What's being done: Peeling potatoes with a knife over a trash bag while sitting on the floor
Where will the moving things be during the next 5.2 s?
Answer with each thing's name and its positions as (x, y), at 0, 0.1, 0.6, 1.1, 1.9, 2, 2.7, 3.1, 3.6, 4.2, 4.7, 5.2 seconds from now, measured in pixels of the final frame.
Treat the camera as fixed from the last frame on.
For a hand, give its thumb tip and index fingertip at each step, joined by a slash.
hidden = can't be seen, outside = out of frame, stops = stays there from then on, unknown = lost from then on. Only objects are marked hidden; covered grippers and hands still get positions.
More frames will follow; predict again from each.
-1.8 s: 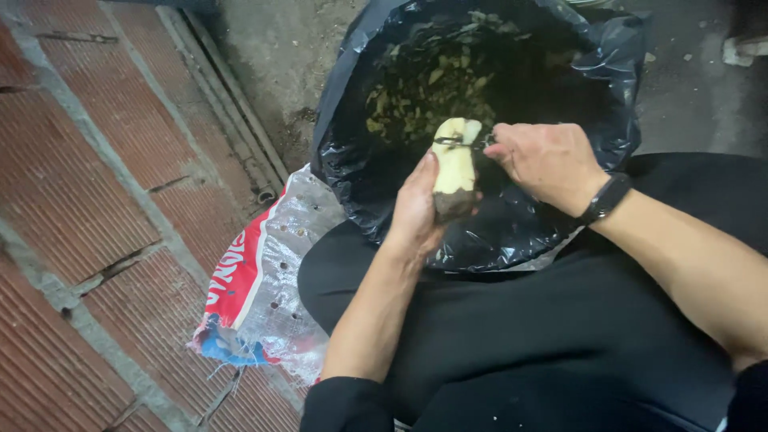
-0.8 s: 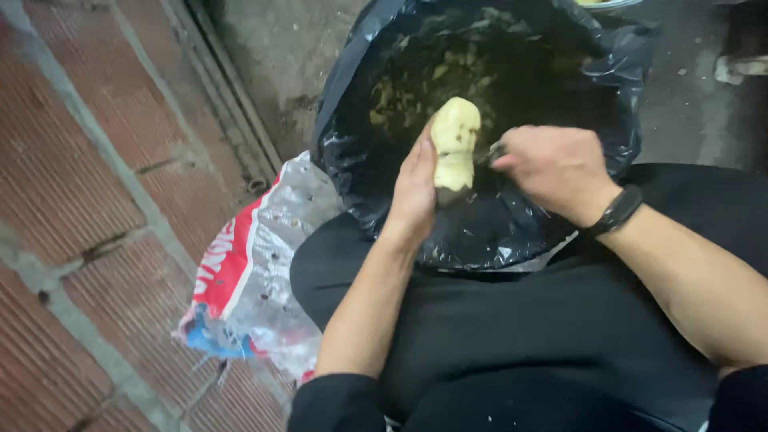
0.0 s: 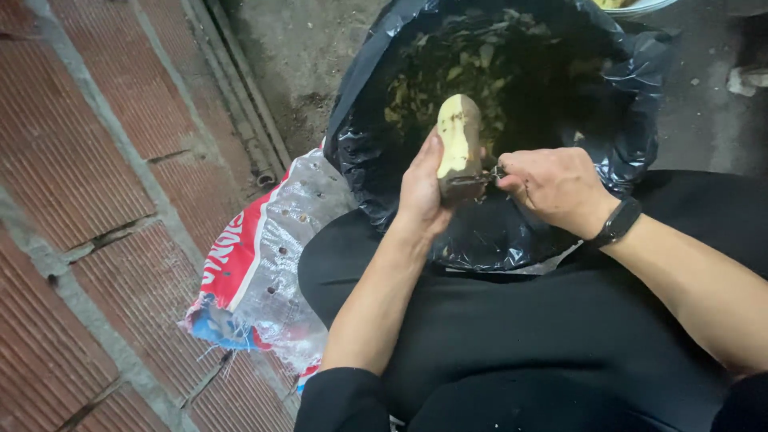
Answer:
long peeled potato: (460, 148) (460, 149) (482, 163) (453, 150) (468, 151) (470, 151) (461, 149) (467, 169) (466, 150) (463, 144) (481, 165) (471, 160)
metal vegetable peeler: (492, 175) (492, 172) (488, 171) (485, 169) (503, 172) (507, 166) (495, 179) (502, 131) (503, 169) (508, 171) (505, 159) (501, 147)
left hand: (434, 135)/(444, 119) (434, 136)/(446, 121) (462, 155)/(472, 133) (425, 135)/(440, 122) (441, 134)/(453, 116) (446, 136)/(456, 119) (438, 138)/(453, 128) (452, 152)/(474, 160) (437, 132)/(464, 131) (439, 131)/(460, 127) (456, 148)/(475, 156) (449, 147)/(473, 154)
right hand: (498, 181)/(512, 173) (497, 176)/(508, 166) (513, 119)/(527, 126) (490, 179)/(498, 168) (514, 182)/(520, 173) (512, 175)/(521, 167) (511, 174)/(520, 176) (504, 140)/(527, 157) (507, 184)/(519, 172) (517, 170)/(524, 169) (513, 129)/(536, 143) (512, 145)/(536, 157)

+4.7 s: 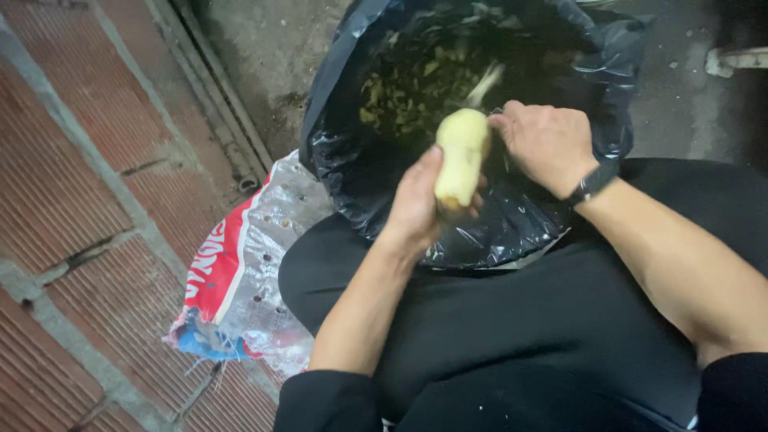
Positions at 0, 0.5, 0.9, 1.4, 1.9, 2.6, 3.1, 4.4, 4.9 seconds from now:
long peeled potato: (461, 160) (451, 155) (426, 139) (425, 131) (432, 135) (449, 143) (462, 164) (440, 153) (433, 151)
metal vegetable peeler: (484, 152) (480, 140) (495, 138) (494, 154) (491, 144) (483, 152) (492, 107) (477, 141) (490, 116)
left hand: (434, 143)/(455, 150) (427, 143)/(453, 149) (399, 135)/(415, 118) (407, 133)/(401, 110) (411, 134)/(415, 114) (421, 134)/(435, 120) (426, 145)/(455, 154) (453, 173)/(430, 141) (438, 156)/(430, 130)
right hand: (492, 121)/(516, 134) (490, 137)/(515, 148) (497, 140)/(506, 141) (496, 158)/(512, 169) (492, 151)/(514, 162) (488, 157)/(510, 164) (491, 113)/(509, 127) (471, 156)/(499, 152) (492, 113)/(504, 130)

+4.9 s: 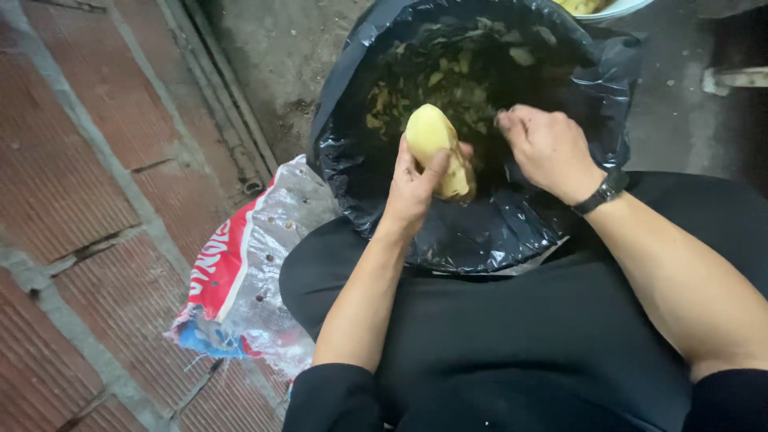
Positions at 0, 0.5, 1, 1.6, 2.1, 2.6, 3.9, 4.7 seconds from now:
long peeled potato: (440, 151) (446, 154) (437, 141) (459, 163) (463, 156) (463, 163) (460, 169) (460, 181)
metal vegetable peeler: (499, 119) (479, 173) (508, 99) (513, 103) (501, 132) (510, 124) (495, 138) hidden
left hand: (446, 155)/(438, 130) (418, 142)/(443, 145) (450, 143)/(428, 120) (479, 197)/(464, 144) (474, 187)/(451, 153) (482, 192)/(466, 171) (488, 175)/(445, 133) (480, 191)/(472, 178)
right hand: (501, 116)/(513, 133) (479, 180)/(507, 173) (513, 102)/(525, 119) (519, 105)/(515, 119) (496, 148)/(518, 153) (496, 152)/(513, 158) (496, 143)/(508, 152) (489, 162)/(513, 166)

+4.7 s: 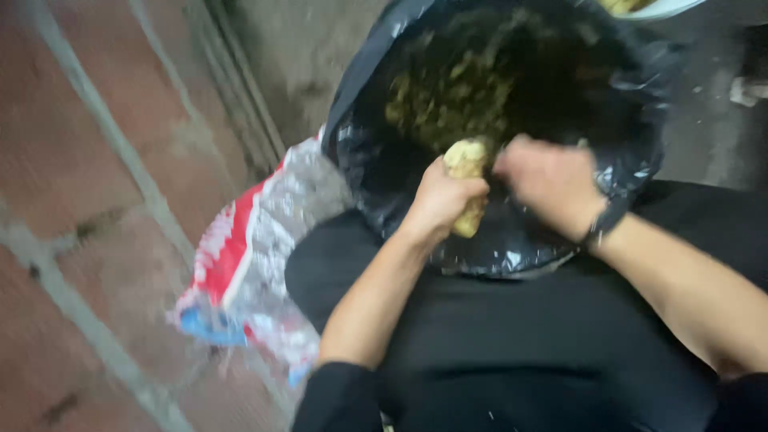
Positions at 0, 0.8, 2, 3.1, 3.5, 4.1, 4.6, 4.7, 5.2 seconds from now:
long peeled potato: (467, 184) (482, 168) (460, 180) (465, 199) (468, 204) (476, 176) (471, 169) (470, 160) (461, 169)
metal vegetable peeler: hidden (525, 135) (511, 143) (514, 166) (501, 196) (530, 146) (528, 130) (504, 160) (520, 113)
left hand: (487, 194)/(479, 180) (480, 202)/(465, 164) (482, 194)/(463, 158) (484, 202)/(483, 181) (484, 201)/(485, 184) (487, 200)/(462, 154) (477, 195)/(451, 152) (470, 190)/(447, 146) (489, 183)/(452, 131)
right hand: (498, 165)/(522, 169) (519, 161)/(529, 166) (506, 165)/(531, 172) (516, 167)/(540, 169) (510, 169)/(533, 181) (521, 147)/(552, 157) (525, 140)/(552, 152) (507, 160)/(531, 166) (520, 121)/(527, 130)

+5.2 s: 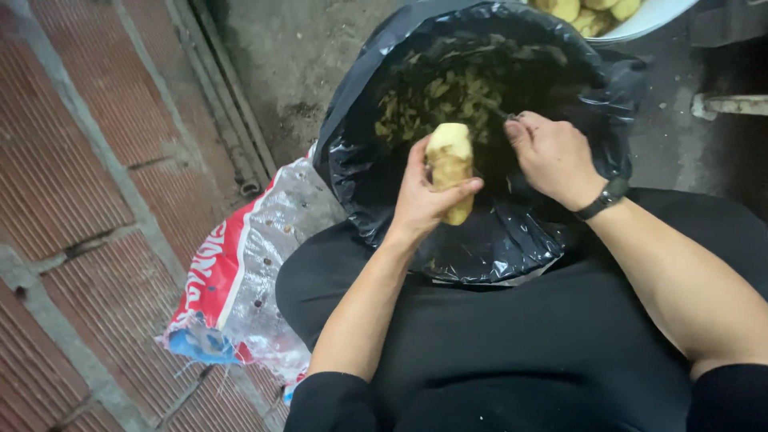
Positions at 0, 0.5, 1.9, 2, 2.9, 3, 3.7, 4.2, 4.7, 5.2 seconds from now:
long peeled potato: (451, 172) (449, 178) (472, 204) (481, 199) outside stops
metal vegetable peeler: (509, 118) (494, 125) (499, 106) (499, 105) (462, 132) (465, 131) (447, 139) (291, 271) (289, 250) (283, 252)
red, white and blue potato sack: (242, 274) (242, 274) (242, 274) (242, 274) (242, 274) (242, 274) (281, 262) (292, 262) (304, 263) (280, 273)
left hand: (478, 186)/(443, 134) (472, 195)/(458, 158) (464, 193)/(485, 178) (461, 174)/(483, 166) (503, 225)/(494, 187) (410, 293)/(395, 264) (350, 316)/(320, 300) (341, 333)/(338, 316) (324, 319)/(308, 313) (299, 265)/(263, 265)
right hand: (509, 126)/(515, 135) (490, 144)/(510, 151) (497, 115)/(517, 125) (497, 113)/(509, 128) (473, 139)/(482, 148) (471, 139)/(483, 149) (441, 150)/(446, 162) (301, 283)/(289, 274) (294, 272)/(286, 267) (285, 273)/(283, 267)

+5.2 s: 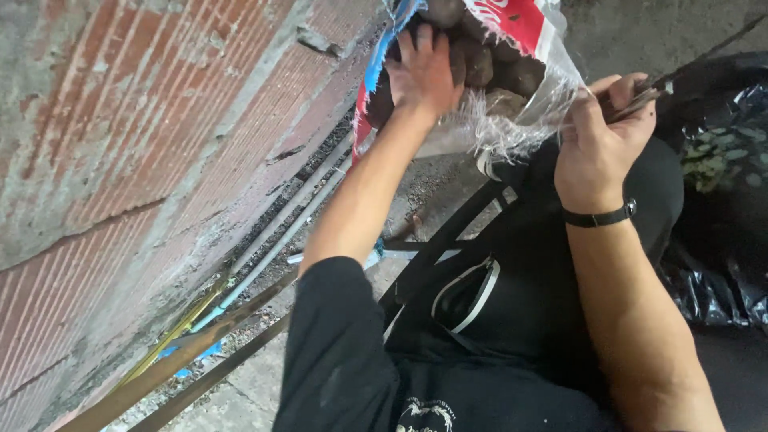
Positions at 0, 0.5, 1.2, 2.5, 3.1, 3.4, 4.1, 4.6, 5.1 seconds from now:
metal vegetable peeler: (650, 91) (667, 92) (629, 92) (765, 251) outside (746, 257) outside (756, 232) outside
long brown-skinned potato: hidden hidden hidden (699, 174) (736, 234) (701, 213) (749, 212) (729, 214) (717, 205)
red, white and blue potato sack: (468, 72) (462, 84) (445, 72) (452, 44) stops
left hand: (455, 85)/(435, 38) (498, 116)/(501, 103) (530, 100)/(530, 94) (667, 148)/(700, 157) (756, 196)/(759, 208) (720, 180)/(715, 189) outside/(760, 191) (753, 174)/(743, 189) (745, 167)/(719, 185)
right hand: (581, 99)/(613, 97) (598, 100)/(631, 103) (574, 86)/(603, 110) (756, 271)/(713, 257) outside/(760, 291) (754, 266)/(732, 266) outside (767, 243)/(742, 235) outside/(758, 236)

